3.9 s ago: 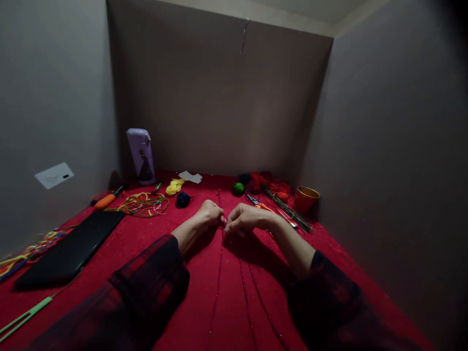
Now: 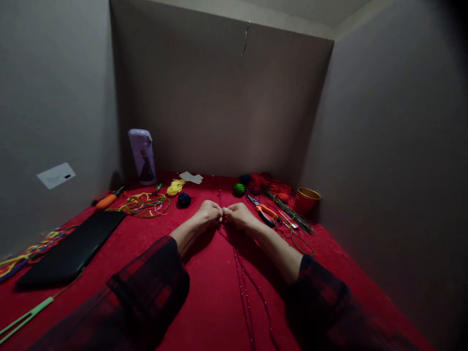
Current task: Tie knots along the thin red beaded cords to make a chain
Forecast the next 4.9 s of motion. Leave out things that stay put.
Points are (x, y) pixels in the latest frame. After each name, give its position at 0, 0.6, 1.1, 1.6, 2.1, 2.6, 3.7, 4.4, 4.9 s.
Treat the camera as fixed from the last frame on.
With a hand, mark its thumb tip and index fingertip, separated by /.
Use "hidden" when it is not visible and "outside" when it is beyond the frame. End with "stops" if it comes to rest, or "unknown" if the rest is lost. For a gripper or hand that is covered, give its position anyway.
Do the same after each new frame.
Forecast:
bunch of thin red beaded cords: (237, 254) (239, 255) (242, 256) (243, 254) (237, 256) (244, 261) (243, 260) (248, 296) (237, 259)
right hand: (223, 209)/(226, 218) (224, 214)/(231, 217) (226, 215)/(233, 217) (225, 215)/(229, 217) (226, 214)/(233, 217) (224, 231)/(229, 236) (224, 212)/(232, 219) (227, 214)/(230, 219) (228, 216)/(236, 219)

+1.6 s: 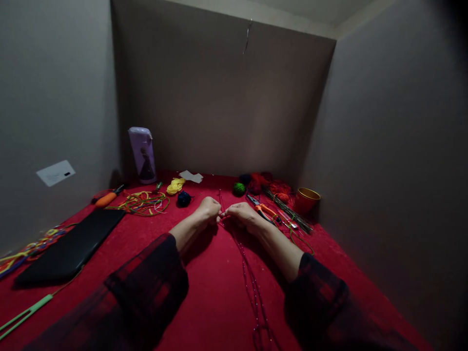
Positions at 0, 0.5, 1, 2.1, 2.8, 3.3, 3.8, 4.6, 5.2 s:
bunch of thin red beaded cords: (243, 253) (236, 255) (243, 260) (242, 259) (247, 295) (236, 259) (234, 261) (244, 264) (244, 263)
left hand: (223, 207)/(226, 214) (225, 212)/(222, 216) (227, 212)/(223, 215) (223, 217)/(221, 220) (253, 264)/(251, 270) (236, 213)/(237, 217) (229, 213)/(225, 217) stops
right hand: (225, 214)/(229, 216) (226, 213)/(233, 216) (224, 230)/(228, 236) (224, 212)/(232, 218) (227, 213)/(229, 218) (228, 216)/(235, 218) (228, 217)/(234, 218) (230, 205)/(231, 217) (226, 217)/(225, 219)

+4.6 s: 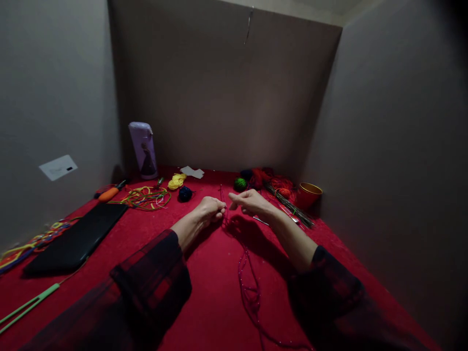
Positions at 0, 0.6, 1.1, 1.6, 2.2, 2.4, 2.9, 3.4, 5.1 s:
bunch of thin red beaded cords: (244, 256) (244, 256) (244, 254) (243, 252) (244, 253) (244, 253) (239, 243) (244, 253) (243, 259)
left hand: (226, 206)/(225, 209) (228, 205)/(226, 210) (227, 209)/(226, 212) (227, 209)/(226, 213) (226, 216)/(228, 217) (226, 223)/(229, 225) outside (250, 217)/(252, 219) (228, 208)/(226, 212)
right hand: (230, 199)/(232, 211) (227, 211)/(225, 212) (231, 208)/(230, 210) (227, 205)/(231, 212) (227, 208)/(234, 212) (228, 210)/(235, 212) (231, 210)/(238, 211) (234, 207)/(236, 213) (232, 216)/(235, 219)

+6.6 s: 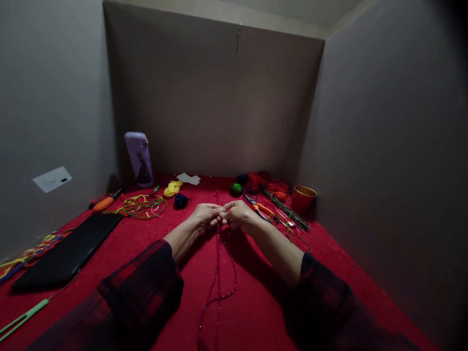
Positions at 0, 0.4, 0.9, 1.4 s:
bunch of thin red beaded cords: (219, 257) (221, 262) (219, 266) (260, 246)
right hand: (221, 216)/(223, 214) (258, 231)/(250, 230) (222, 222)/(221, 223) unknown

